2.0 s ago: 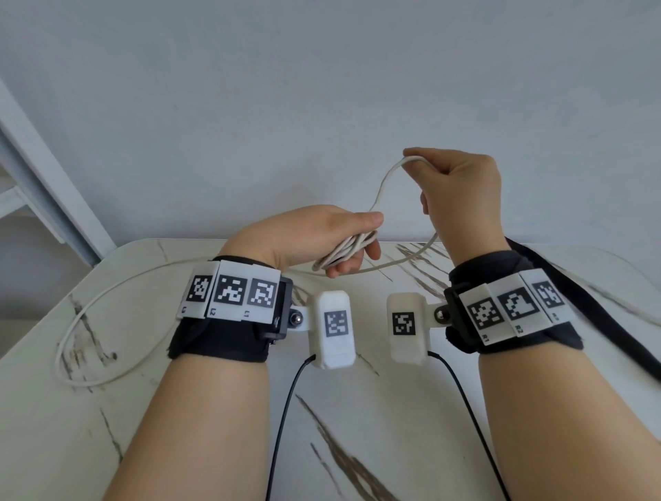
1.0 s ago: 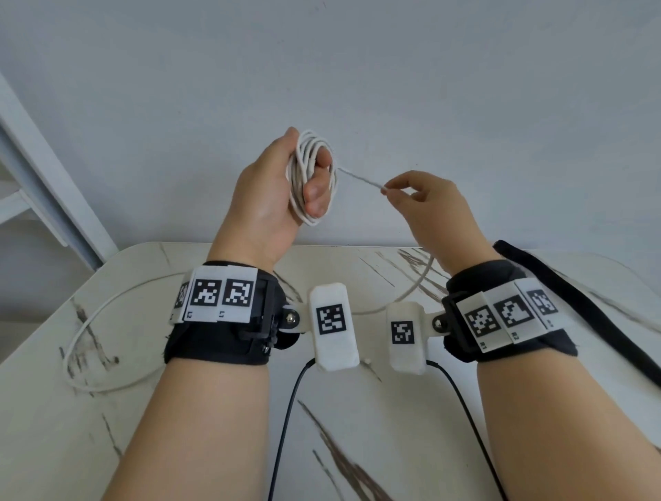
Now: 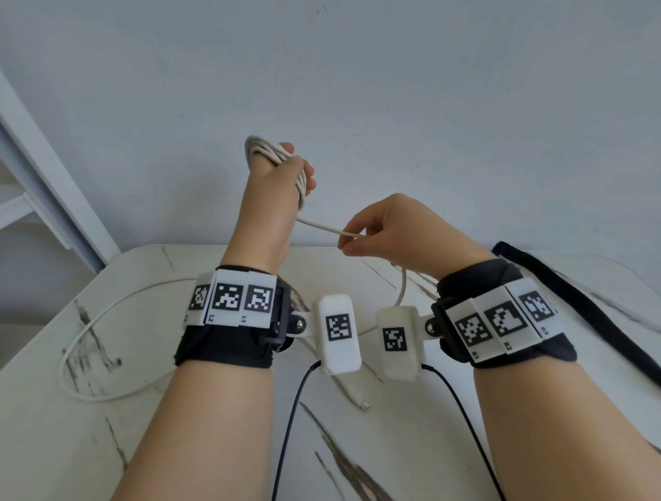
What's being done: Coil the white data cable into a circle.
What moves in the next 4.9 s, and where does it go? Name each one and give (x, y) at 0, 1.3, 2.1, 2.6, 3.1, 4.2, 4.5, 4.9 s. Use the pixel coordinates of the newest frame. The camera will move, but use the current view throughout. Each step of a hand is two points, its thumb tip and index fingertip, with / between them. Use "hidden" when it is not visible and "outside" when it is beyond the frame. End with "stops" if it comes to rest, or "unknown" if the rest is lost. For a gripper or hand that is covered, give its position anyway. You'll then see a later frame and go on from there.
white data cable: (277, 157) (356, 228) (340, 216) (337, 193) (304, 167) (254, 152) (282, 168) (331, 197)
left hand: (292, 164)/(292, 147) (376, 227)/(371, 243) (354, 180)/(363, 227) (339, 154)/(364, 200) (289, 132)/(326, 137) (272, 142)/(284, 152) (306, 166)/(313, 187) (347, 196)/(350, 207)
right hand: (346, 241)/(339, 244) (397, 163)/(398, 159) (405, 176)/(409, 198) (398, 199)/(385, 201) (366, 230)/(357, 235) (350, 245)/(343, 248) (349, 208)/(345, 211) (378, 163)/(383, 185)

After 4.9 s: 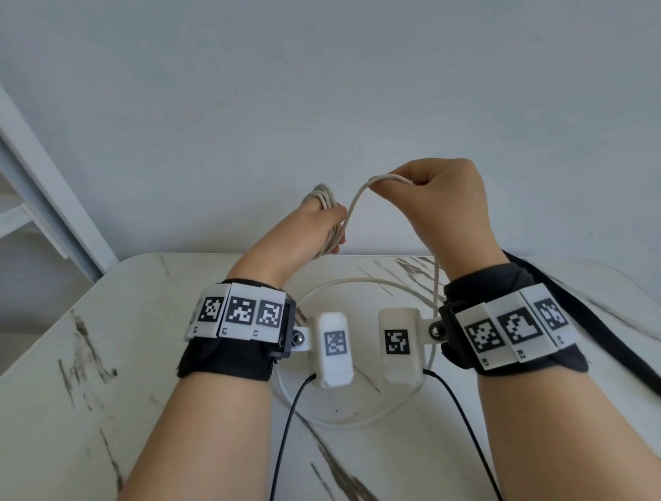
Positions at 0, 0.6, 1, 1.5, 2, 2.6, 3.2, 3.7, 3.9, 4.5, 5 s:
white data cable: (326, 207) (305, 196) (326, 204) (325, 194) (269, 185) (259, 165) (281, 176) (317, 194) (305, 187) (273, 181) (331, 228)
left hand: (343, 205)/(346, 216) (327, 192)/(329, 209) (340, 175)/(343, 202) (311, 146)/(331, 172) (251, 146)/(253, 151) (285, 165)/(276, 155) (312, 192)/(307, 189) (351, 219)/(338, 207) (345, 206)/(323, 201) (311, 192)/(288, 189) (349, 216)/(347, 242)
right hand: (373, 173)/(378, 195) (378, 169)/(378, 182) (398, 174)/(390, 176) (372, 200)/(355, 183) (357, 241)/(340, 241) (321, 257)/(313, 261) (353, 199)/(352, 205) (376, 199)/(360, 188) (374, 199)/(367, 191) (382, 200)/(379, 206) (404, 181)/(395, 182)

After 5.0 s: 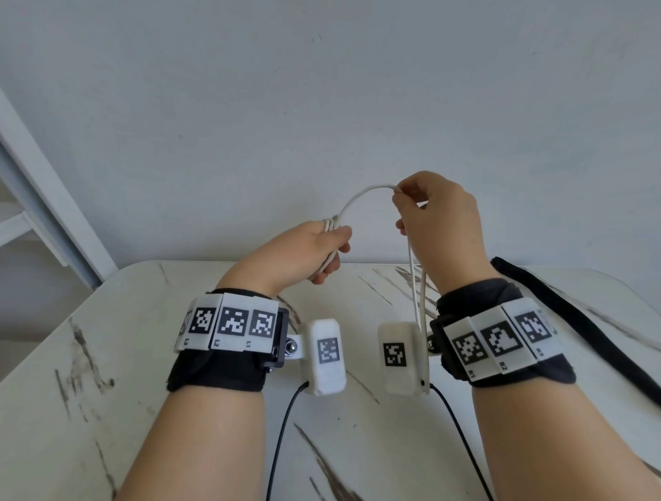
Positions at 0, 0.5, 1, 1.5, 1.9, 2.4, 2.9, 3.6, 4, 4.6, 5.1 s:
white data cable: (330, 238) (333, 225) (305, 196) (297, 197) (286, 186) (276, 193) (308, 211) (332, 252) (331, 244) (320, 214) (290, 198)
left hand: (348, 226)/(347, 251) (346, 190)/(360, 233) (295, 156)/(324, 187) (290, 174)/(315, 172) (298, 177)/(301, 180) (301, 201)/(304, 212) (327, 220)/(331, 233) (341, 245)/(352, 250) (340, 232)/(356, 253) (305, 185)/(327, 212) (274, 174)/(300, 179)
right hand: (403, 191)/(394, 192) (379, 217)/(367, 210) (370, 245)/(358, 247) (343, 264)/(329, 259) (329, 286)/(328, 291) (333, 246)/(330, 255) (339, 226)/(348, 235) (364, 206)/(363, 207) (380, 192)/(378, 193) (367, 214)/(353, 209) (355, 242)/(336, 230)

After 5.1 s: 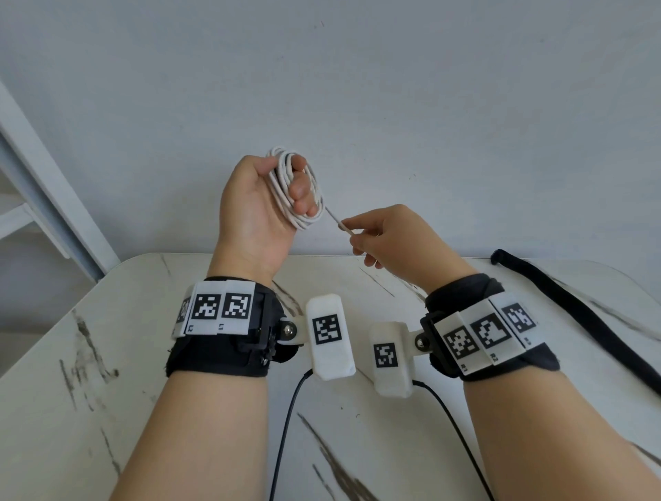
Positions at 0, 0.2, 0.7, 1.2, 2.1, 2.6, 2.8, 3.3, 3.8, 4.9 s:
white data cable: (292, 189) (291, 189) (282, 174) (309, 187) (326, 199) (331, 196) (335, 195) (339, 198) (336, 201) (475, 306)
left hand: (277, 164)/(303, 169) (281, 167)/(303, 165) (303, 171)/(311, 178) (331, 215)/(336, 187) (341, 192)/(351, 180) (317, 191)/(341, 174) (312, 196)/(331, 182) (324, 177)/(333, 193) (324, 156)/(327, 206) (459, 233)/(438, 307)
right hand: (357, 234)/(339, 221) (348, 244)/(335, 239) (343, 238)/(332, 240) (359, 202)/(347, 197) (377, 208)/(360, 192) (360, 203)/(355, 196) (363, 195)/(364, 186) (363, 196)/(367, 185) (359, 200)/(360, 179) (560, 295)/(534, 292)

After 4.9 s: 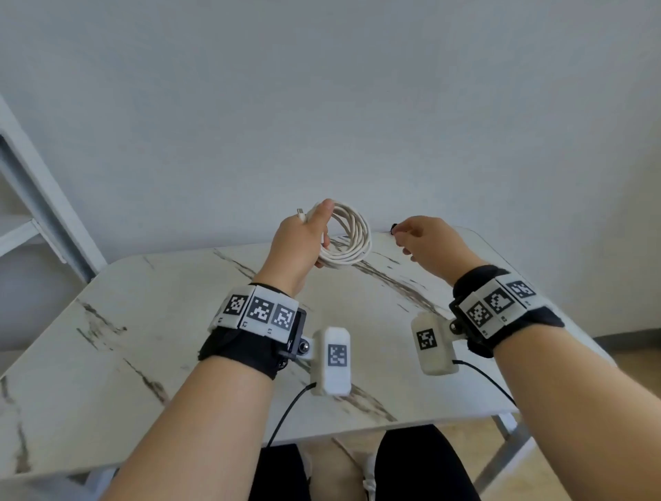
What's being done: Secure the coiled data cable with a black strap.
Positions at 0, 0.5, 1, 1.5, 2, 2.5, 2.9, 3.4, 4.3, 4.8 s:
white data cable: (344, 234) (407, 252) (389, 259) (339, 252) (342, 250) (331, 253) (318, 257) (301, 252) (311, 247) (309, 244)
black strap: (393, 228) (393, 228) (465, 276) (405, 314) (405, 300) (408, 313) (404, 291) (380, 283) (366, 304) (360, 291)
left hand: (330, 197)/(326, 238) (396, 212)/(389, 253) (378, 218)/(374, 259) (324, 213)/(326, 251) (327, 212)/(329, 246) (316, 216)/(317, 253) (304, 224)/(309, 250) (285, 217)/(294, 248) (305, 214)/(305, 242) (304, 211)/(301, 232)
right hand: (400, 232)/(391, 234) (474, 281)/(458, 277) (482, 296)/(457, 298) (407, 305)/(384, 303) (432, 271)/(422, 269) (409, 291)/(412, 289) (406, 264)/(399, 254) (345, 240)/(334, 245) (321, 238)/(323, 258) (326, 242)/(330, 252)

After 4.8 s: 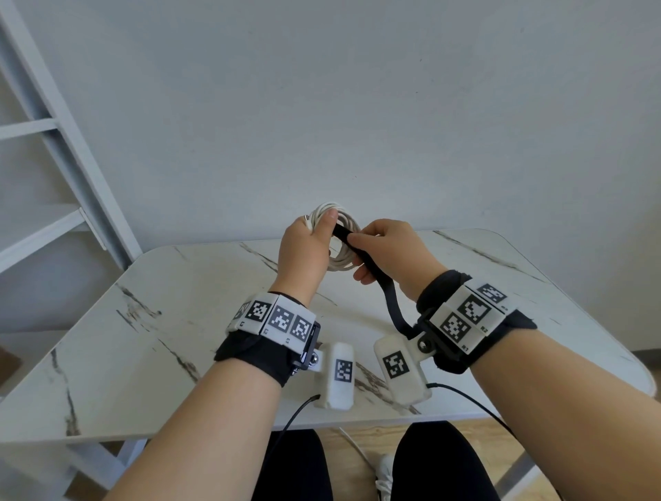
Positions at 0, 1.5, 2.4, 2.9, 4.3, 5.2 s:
white data cable: (336, 238) (376, 259) (376, 271) (369, 268) (374, 262) (357, 254)
black strap: (384, 284) (375, 289) (374, 295) (373, 294) (381, 227) (349, 244)
left hand: (333, 205)/(328, 227) (381, 231)/(364, 240) (383, 237)/(373, 250) (371, 230)/(364, 239) (369, 217)/(371, 231) (341, 212)/(343, 225)
right hand: (352, 236)/(355, 246) (375, 203)/(371, 221) (378, 213)/(374, 217) (378, 207)/(382, 209) (385, 240)/(383, 244) (376, 253)/(372, 257)

